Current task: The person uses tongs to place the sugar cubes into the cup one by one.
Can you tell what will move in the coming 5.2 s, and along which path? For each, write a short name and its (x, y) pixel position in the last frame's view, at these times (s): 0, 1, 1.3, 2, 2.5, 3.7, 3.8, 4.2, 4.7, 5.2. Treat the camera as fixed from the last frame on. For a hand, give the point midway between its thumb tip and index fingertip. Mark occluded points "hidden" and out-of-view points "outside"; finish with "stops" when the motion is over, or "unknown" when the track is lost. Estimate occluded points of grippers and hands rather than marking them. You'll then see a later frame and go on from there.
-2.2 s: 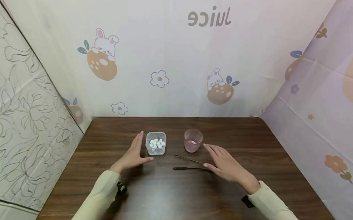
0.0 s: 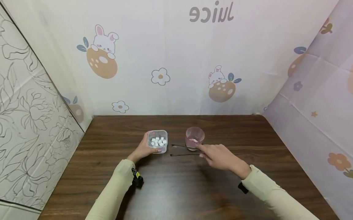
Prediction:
dark metal tongs: (189, 151) (171, 138) (167, 139) (163, 140) (160, 141) (161, 140) (162, 139) (167, 135) (176, 131) (186, 128)
white sugar cube: hidden hidden hidden hidden hidden hidden (154, 143) (155, 140) (161, 135) (171, 131)
right hand: (203, 152) (183, 137) (180, 138) (178, 138) (175, 137) (177, 136) (178, 135) (184, 132) (194, 130) (203, 127)

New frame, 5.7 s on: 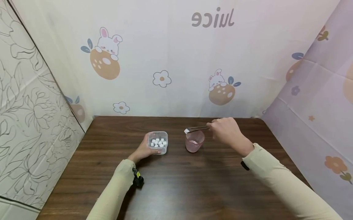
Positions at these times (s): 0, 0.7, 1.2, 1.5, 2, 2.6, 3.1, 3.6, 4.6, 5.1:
dark metal tongs: (202, 128) (205, 136) (201, 138) (201, 138) (200, 139) (202, 130) (196, 127) (181, 131) (165, 142) (163, 143)
white sugar cube: (186, 131) (192, 138) (191, 141) (191, 142) hidden hidden hidden hidden hidden hidden
right hand: (221, 130) (225, 138) (220, 135) (218, 136) (219, 136) (222, 132) (214, 128) (196, 131) (179, 142) (177, 141)

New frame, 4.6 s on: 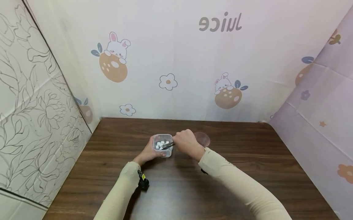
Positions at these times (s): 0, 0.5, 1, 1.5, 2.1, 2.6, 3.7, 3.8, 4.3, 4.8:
dark metal tongs: (170, 145) (168, 146) (168, 144) (175, 138) (190, 132) (206, 133) (209, 143) (208, 143) (207, 141) (207, 133)
white sugar cube: hidden hidden (161, 147) (164, 141) (175, 133) (192, 133) (200, 144) (200, 144) hidden hidden
right hand: (184, 145) (182, 144) (184, 141) (190, 143) (208, 135) (223, 135) (225, 139) (225, 138) (225, 140) (226, 136)

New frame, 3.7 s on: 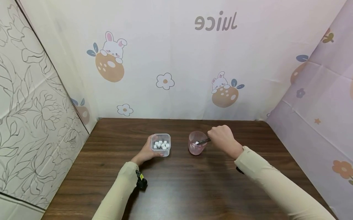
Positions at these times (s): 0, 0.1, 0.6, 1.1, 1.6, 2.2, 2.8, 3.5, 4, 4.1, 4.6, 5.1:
dark metal tongs: (206, 141) (205, 141) (205, 140) (204, 132) (187, 134) (169, 142) (164, 142) (163, 143) (168, 140) (170, 139) (183, 133) (197, 131)
white sugar cube: hidden hidden hidden hidden hidden hidden hidden hidden (157, 144) (158, 142) (169, 135) (183, 132)
right hand: (222, 137) (221, 136) (222, 138) (223, 134) (205, 136) (186, 142) (179, 143) (179, 142) (184, 142) (185, 142) (199, 135) (215, 133)

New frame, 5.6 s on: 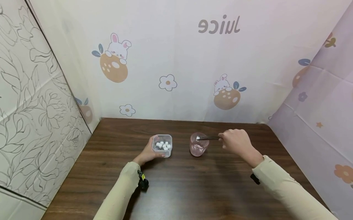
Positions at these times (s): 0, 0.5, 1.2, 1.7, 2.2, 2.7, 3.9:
dark metal tongs: (212, 138) (211, 142) (206, 144) (204, 145) (206, 142) (208, 134) (177, 139)
white sugar cube: (198, 138) (198, 144) (198, 148) (197, 148) hidden hidden hidden
right hand: (228, 141) (227, 143) (219, 141) (216, 145) (220, 141) (225, 135) (194, 140)

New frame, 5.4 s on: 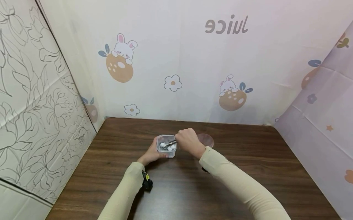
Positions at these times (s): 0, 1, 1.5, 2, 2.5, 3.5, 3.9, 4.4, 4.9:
dark metal tongs: (173, 143) (172, 144) (175, 141) (186, 138) (199, 132) (217, 139) (215, 141) (211, 142) (211, 142)
white sugar cube: hidden hidden (166, 144) (172, 140) (185, 133) (203, 140) (202, 142) (201, 144) hidden
right hand: (187, 142) (187, 142) (191, 141) (202, 139) (217, 135) (233, 142) (231, 146) (229, 142) (229, 141)

